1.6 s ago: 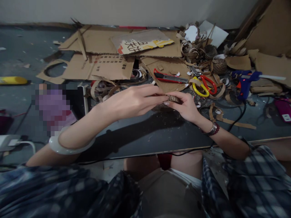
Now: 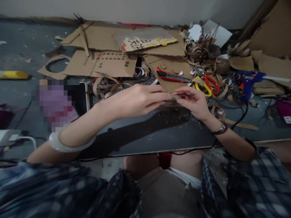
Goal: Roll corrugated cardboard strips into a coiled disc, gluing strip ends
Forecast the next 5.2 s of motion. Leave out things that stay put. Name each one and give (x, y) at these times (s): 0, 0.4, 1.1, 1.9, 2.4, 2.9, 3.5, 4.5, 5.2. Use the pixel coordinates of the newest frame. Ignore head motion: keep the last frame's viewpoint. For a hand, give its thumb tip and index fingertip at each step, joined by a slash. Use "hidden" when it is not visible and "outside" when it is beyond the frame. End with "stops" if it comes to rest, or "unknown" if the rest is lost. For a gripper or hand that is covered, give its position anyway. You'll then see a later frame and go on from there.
coiled corrugated cardboard disc: (173, 101) (173, 101) (174, 103) (176, 104) (175, 107) (175, 107) (173, 104) stops
white pen-shaped tool: (155, 82) (155, 82) (155, 82) (155, 82) (155, 82) (155, 82) hidden (211, 80) (207, 85)
left hand: (162, 102)/(173, 100) (163, 102)/(173, 100) (163, 103)/(174, 101) (163, 108)/(176, 103) (162, 110)/(177, 105) (163, 111)/(175, 106) (162, 108)/(175, 103) (163, 106)/(175, 102) (164, 105)/(178, 100)
right hand: (177, 101)/(176, 92) (181, 94)/(180, 93) (195, 80)/(196, 81) (193, 83)/(190, 81) (187, 88)/(186, 91) (173, 86)/(164, 87) unknown

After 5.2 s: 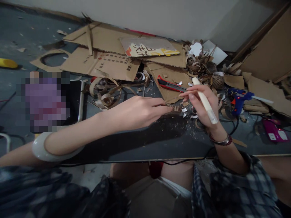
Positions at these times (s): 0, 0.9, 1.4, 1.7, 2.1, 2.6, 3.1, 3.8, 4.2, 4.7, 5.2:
white pen-shaped tool: (205, 101) (208, 110) (204, 116) (203, 118) (204, 111) (203, 120) (204, 122) (202, 114) (203, 91) (203, 82) (204, 83)
left hand: (162, 114)/(176, 110) (163, 114)/(172, 111) (162, 114)/(169, 112) (160, 113)/(170, 111) (160, 112)/(171, 111) (161, 112)/(170, 110) (162, 114)/(172, 111) (161, 114)/(171, 113) (160, 114)/(173, 111) stops
right hand: (191, 94)/(189, 91) (186, 106)/(187, 103) (182, 112)/(183, 111) (181, 112)/(182, 111) (183, 108)/(183, 106) (181, 114)/(181, 113) (181, 119)/(183, 118) (180, 110)/(181, 109) (194, 91)/(192, 87) (193, 87)/(192, 93) (195, 84)/(197, 95)

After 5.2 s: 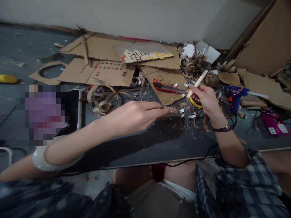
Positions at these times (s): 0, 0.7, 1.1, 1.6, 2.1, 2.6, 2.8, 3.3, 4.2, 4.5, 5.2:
white pen-shaped tool: (197, 84) (183, 93) stops
left hand: (157, 116)/(167, 112) (157, 116)/(167, 112) (156, 116)/(166, 113) (156, 116)/(165, 113) (160, 116)/(166, 112) (160, 116)/(165, 112) (160, 117)/(165, 113) (159, 116)/(166, 112) (158, 117)/(166, 116) (159, 115)/(166, 111) (165, 115)/(167, 113)
right hand: (190, 85)/(192, 95) (172, 119)/(168, 102) (168, 116)/(167, 111) stops

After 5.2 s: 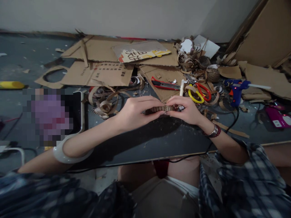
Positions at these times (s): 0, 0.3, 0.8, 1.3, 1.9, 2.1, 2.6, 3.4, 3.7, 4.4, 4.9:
left hand: (163, 111)/(165, 109) (163, 111)/(166, 109) (163, 113)/(165, 107) (163, 114)/(165, 103) (156, 100)/(158, 95) (144, 82)/(146, 79) (128, 78)/(128, 75) (138, 89)/(138, 89) (138, 85)/(137, 86) (139, 84)/(141, 83) (139, 82)/(141, 87)

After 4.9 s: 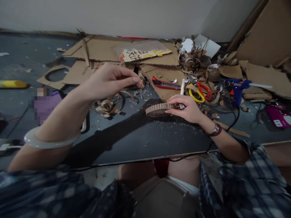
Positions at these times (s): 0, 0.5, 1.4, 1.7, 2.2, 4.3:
left hand: (140, 81)/(142, 86) (145, 86)/(143, 86) (145, 89)/(141, 82) (146, 88)/(143, 82) (146, 89)/(143, 88) (140, 79)/(143, 89)

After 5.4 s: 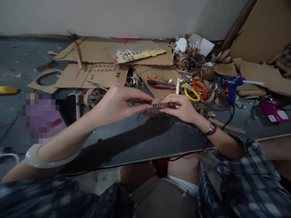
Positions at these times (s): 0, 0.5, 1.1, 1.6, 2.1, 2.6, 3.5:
left hand: (150, 106)/(152, 103) (153, 109)/(153, 104) (152, 107)/(152, 104) (152, 107)/(151, 104) (153, 108)/(153, 106) (153, 107)/(152, 105) (154, 110)/(155, 107)
right hand: (160, 111)/(160, 107) (160, 110)/(161, 106) (159, 105)/(159, 104) (189, 75)/(187, 79) (158, 106)/(157, 104) (188, 76)/(182, 83) (161, 109)/(163, 111)

